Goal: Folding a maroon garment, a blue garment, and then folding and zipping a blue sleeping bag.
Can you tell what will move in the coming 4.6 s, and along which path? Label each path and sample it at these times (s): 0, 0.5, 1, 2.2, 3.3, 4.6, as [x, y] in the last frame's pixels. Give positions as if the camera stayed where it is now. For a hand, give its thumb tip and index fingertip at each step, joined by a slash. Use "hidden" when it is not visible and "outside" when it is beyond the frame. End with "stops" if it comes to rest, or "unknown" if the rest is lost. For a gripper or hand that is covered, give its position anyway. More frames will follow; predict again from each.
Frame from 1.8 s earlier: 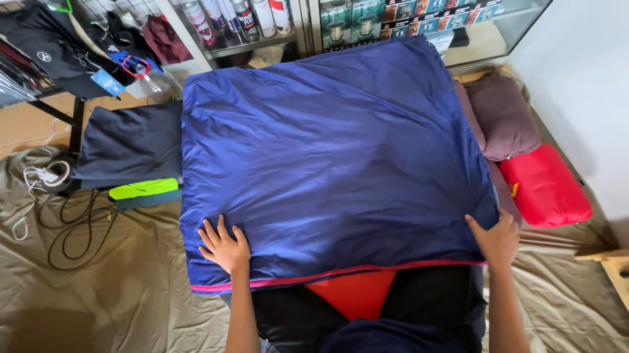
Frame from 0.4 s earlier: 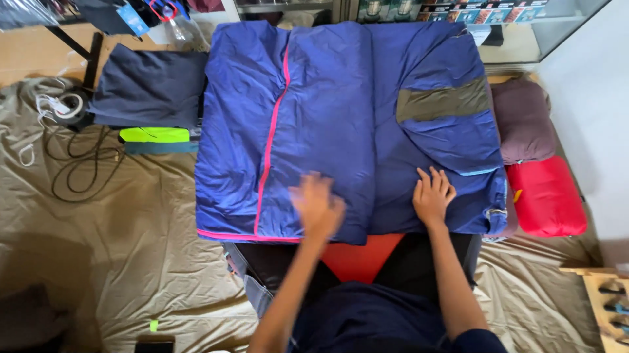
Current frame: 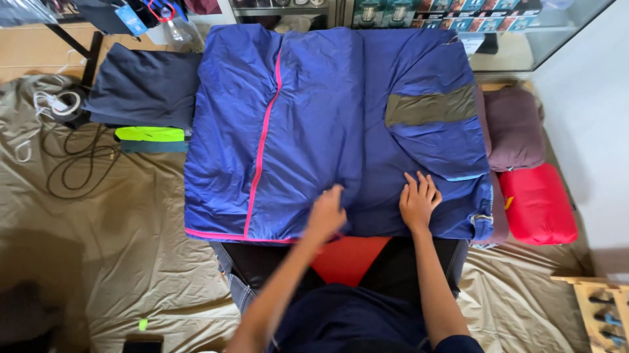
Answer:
blue sleeping bag with pink zipper: [336, 135] [342, 135] [343, 138] [354, 118] [354, 118] [336, 137]
left hand: [341, 210]/[342, 190] [179, 129]/[165, 107] [259, 170]/[252, 155] [444, 121]/[448, 104] [355, 152]/[361, 140] [344, 176]/[347, 167]
right hand: [407, 186]/[406, 174] [408, 184]/[407, 173] [426, 168]/[429, 161] [470, 147]/[491, 147] [446, 145]/[470, 129] [478, 129]/[475, 131]

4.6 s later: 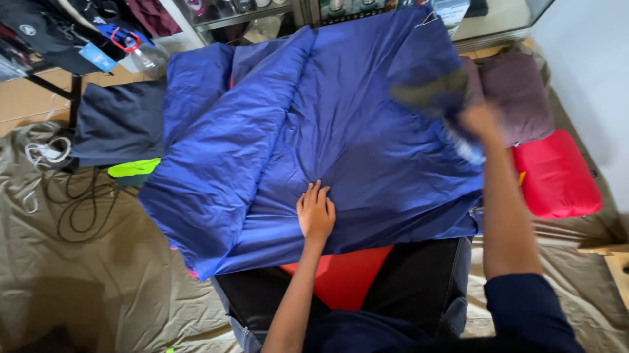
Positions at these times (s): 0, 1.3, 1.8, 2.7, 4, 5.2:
blue sleeping bag with pink zipper: [319, 147] [319, 151] [313, 149] [303, 157] [299, 154] [298, 158]
left hand: [326, 198]/[328, 188] [327, 207]/[328, 197] [322, 215]/[322, 205] [341, 208]/[339, 195] [344, 212]/[339, 210] [345, 207]/[338, 208]
right hand: [470, 116]/[467, 119] [450, 199]/[462, 189] [474, 218]/[488, 225] [357, 205]/[364, 192] [352, 199]/[354, 197] [345, 203]/[350, 202]

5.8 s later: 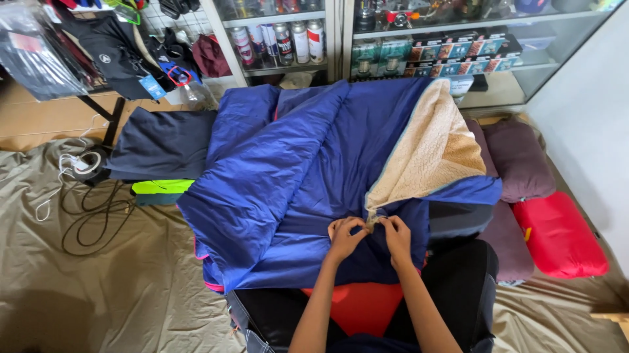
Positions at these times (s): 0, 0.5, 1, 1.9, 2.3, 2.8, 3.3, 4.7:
left hand: [370, 230]/[366, 230] [366, 232]/[363, 232] [362, 234]/[364, 227] [362, 231]/[361, 234] [360, 222]/[359, 222] [385, 206]/[385, 200] [395, 227]/[396, 219] [396, 235]/[398, 238]
right hand: [382, 218]/[383, 223] [372, 228]/[373, 218] [386, 215]/[387, 207] [417, 209]/[416, 207] [392, 223]/[394, 216] [407, 209]/[404, 195] [409, 223]/[402, 209] [436, 214]/[425, 209]

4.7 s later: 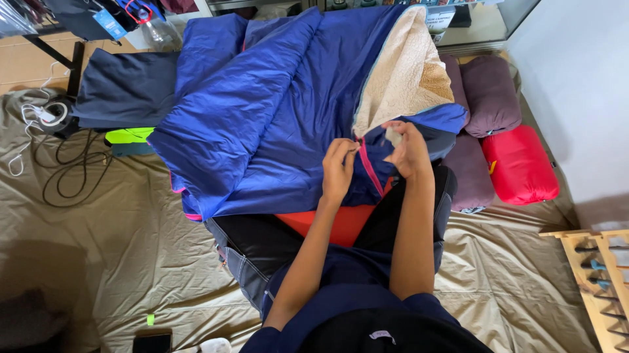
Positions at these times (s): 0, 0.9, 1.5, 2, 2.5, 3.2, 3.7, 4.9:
left hand: [356, 147]/[357, 149] [368, 155]/[367, 157] [371, 172]/[369, 169] [366, 157]/[372, 150] [367, 157]/[372, 148] [366, 157]/[367, 155] [329, 143]/[332, 143] [312, 154]/[313, 155]
right hand: [396, 130]/[387, 126] [416, 111]/[409, 119] [399, 126]/[402, 135] [368, 143]/[377, 146] [368, 146]/[371, 144] [390, 121]/[393, 125] [379, 128]/[373, 134] [365, 114]/[359, 123]

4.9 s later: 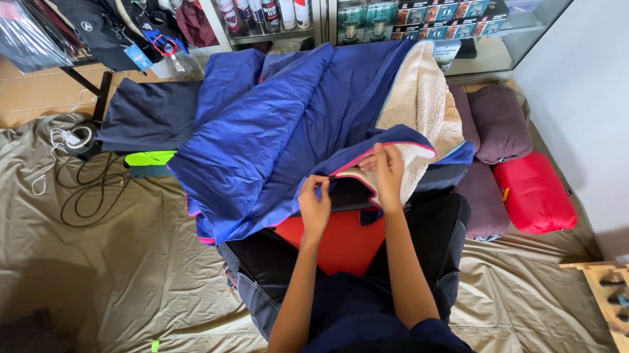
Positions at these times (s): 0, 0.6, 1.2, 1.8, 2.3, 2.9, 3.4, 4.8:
blue sleeping bag with pink zipper: [316, 135] [318, 135] [316, 136] [313, 135] [311, 133] [312, 132] [317, 131] [339, 126]
left hand: [326, 181]/[326, 182] [331, 185]/[331, 187] [304, 192]/[304, 196] [291, 197]/[291, 198] [256, 209]/[255, 210] [250, 209]/[251, 210] [236, 220]/[235, 220] [296, 196]/[295, 177]
right hand: [378, 144]/[372, 152] [350, 157]/[353, 178] [325, 173]/[326, 178] [316, 171]/[317, 183] [326, 162]/[325, 174] [374, 141]/[368, 155] [405, 144]/[397, 155] [369, 188]/[371, 194]

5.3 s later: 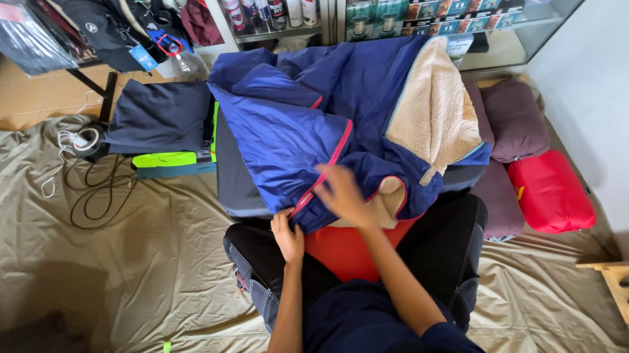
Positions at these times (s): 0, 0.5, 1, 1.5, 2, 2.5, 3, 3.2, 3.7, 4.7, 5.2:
left hand: [297, 226]/[294, 211] [295, 225]/[291, 216] [308, 216]/[298, 210] [309, 202]/[303, 205] [311, 209]/[306, 216] [321, 213]/[319, 205] [334, 190]/[329, 184] [319, 197]/[321, 193] [260, 213]/[265, 208] [305, 200]/[306, 201] [266, 205]/[267, 206]
right hand: [316, 187]/[315, 171] [310, 205]/[308, 202] [318, 201]/[315, 193] [313, 195]/[315, 193] [342, 176]/[341, 177] [352, 162]/[352, 165] [338, 170]/[338, 176] [340, 169]/[340, 173] [339, 170]/[338, 174] [333, 180]/[333, 182] [326, 178]/[326, 180]

